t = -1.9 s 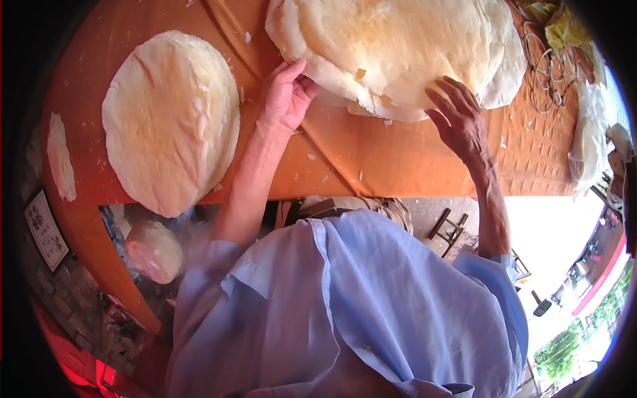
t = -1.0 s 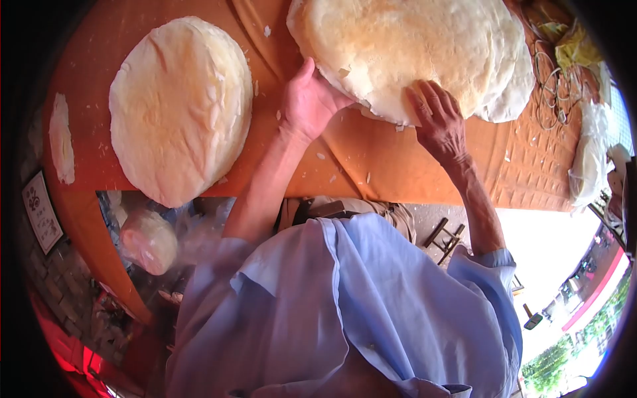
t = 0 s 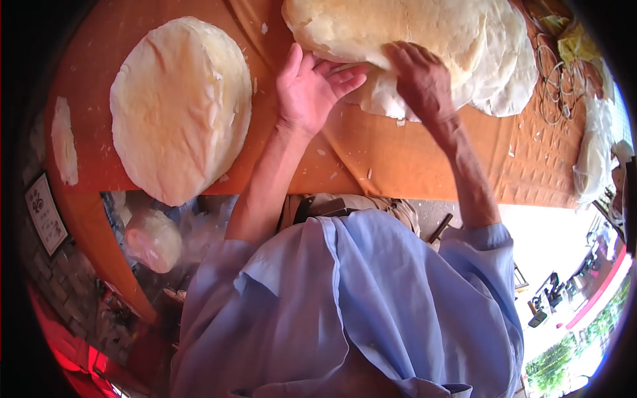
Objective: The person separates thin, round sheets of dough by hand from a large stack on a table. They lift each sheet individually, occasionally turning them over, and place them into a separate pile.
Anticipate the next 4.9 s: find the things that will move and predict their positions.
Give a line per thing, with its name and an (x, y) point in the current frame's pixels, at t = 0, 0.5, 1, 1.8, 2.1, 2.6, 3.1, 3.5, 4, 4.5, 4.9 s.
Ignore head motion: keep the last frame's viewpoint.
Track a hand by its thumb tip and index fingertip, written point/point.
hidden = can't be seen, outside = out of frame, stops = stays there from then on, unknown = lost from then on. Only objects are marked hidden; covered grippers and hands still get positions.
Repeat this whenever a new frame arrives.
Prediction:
stack of thin round dough sheets: (386, 25) (393, 35) (398, 47) (405, 47) (427, 51) (422, 30) (414, 32) (423, 23) (437, 28) stops
left hand: (298, 48)/(336, 49) (315, 81)/(316, 76) (327, 93)/(331, 93) (329, 110)/(333, 106) (307, 89)/(348, 85) (369, 47)/(364, 35) (354, 54)/(358, 55) (319, 36)/(363, 50) (385, 40)/(406, 57) (395, 51)/(409, 63) (378, 63)/(398, 72)
right hand: (408, 59)/(395, 43) (422, 84)/(410, 71) (407, 113)/(406, 86) (484, 69)/(479, 71) (518, 64)/(513, 34) (491, 53)/(497, 55) (499, 41)/(492, 38) (540, 26)/(528, 18) (521, 43)/(513, 39) (523, 42)/(514, 40) (527, 44)/(519, 43)

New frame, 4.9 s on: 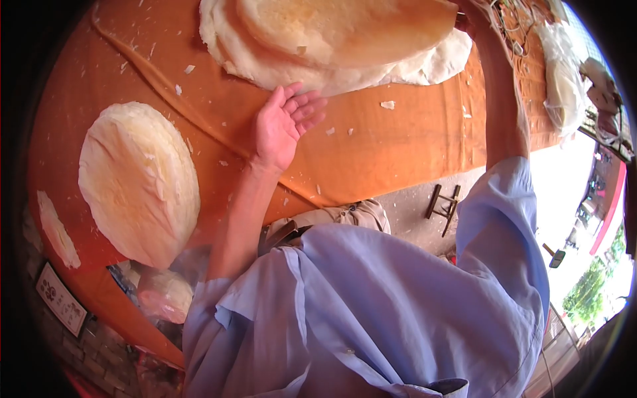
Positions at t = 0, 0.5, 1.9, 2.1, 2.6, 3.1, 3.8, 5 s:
stack of thin round dough sheets: (343, 18) hidden (310, 34) (308, 35) (294, 43) (304, 34) (297, 31) (298, 60)

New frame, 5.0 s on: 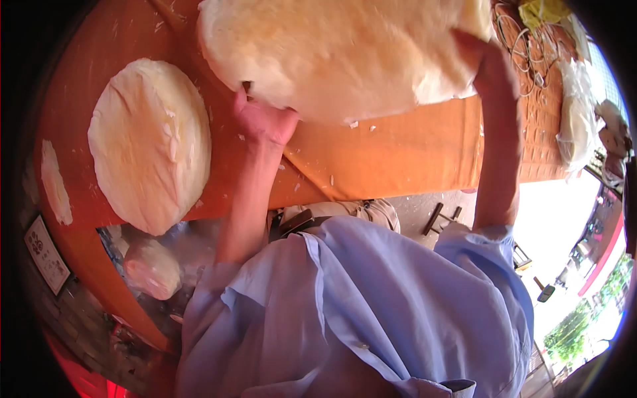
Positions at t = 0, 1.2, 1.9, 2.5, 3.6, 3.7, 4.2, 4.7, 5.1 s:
stack of thin round dough sheets: (340, 48) (335, 73) (339, 73) (342, 76) (349, 75) (353, 71) (341, 76) (324, 78) (318, 86)
left hand: (232, 76)/(265, 55) (253, 89)/(247, 79) (245, 89)/(241, 81) (251, 95)/(247, 80) (284, 128)/(289, 123) (289, 135)/(288, 130) (300, 132)/(304, 125) (265, 142)/(269, 134) (277, 137)/(284, 138)
right hand: (462, 35)/(448, 24) (451, 79)/(464, 78) (409, 35)/(400, 29) (433, 54)/(427, 53) (429, 88)/(440, 82) (429, 90)/(464, 74) (329, 141)/(331, 104) (343, 130)/(329, 117) (322, 132)/(290, 110)

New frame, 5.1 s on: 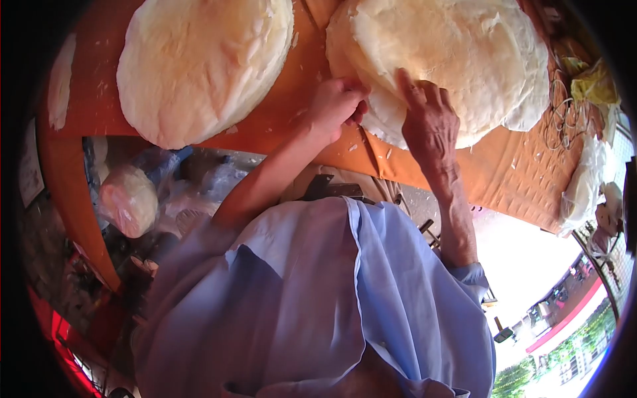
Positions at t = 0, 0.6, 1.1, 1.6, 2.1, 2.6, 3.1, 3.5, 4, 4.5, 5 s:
stack of thin round dough sheets: (433, 65) (429, 67) (422, 69) (434, 68) (430, 67) (438, 69) (433, 68) (424, 69) (415, 67) (407, 62) (437, 53)
left hand: (366, 90)/(371, 94) (366, 90)/(372, 93) (331, 86)/(339, 89) (373, 85)/(366, 78) (355, 87)/(346, 79) (366, 72)/(354, 63) (363, 59)/(353, 48) (353, 53)/(332, 48) (352, 60)/(329, 48) (342, 83)/(328, 63) (331, 0)/outside
right hand: (417, 104)/(403, 71) (398, 108)/(402, 83) (404, 117)/(399, 89) (371, 131)/(385, 101) (496, 98)/(509, 102) (505, 80)/(511, 79) (499, 80)/(494, 79) (494, 88)/(485, 90) (492, 85)/(481, 86) (501, 76)/(483, 71) (520, 83)/(516, 74)

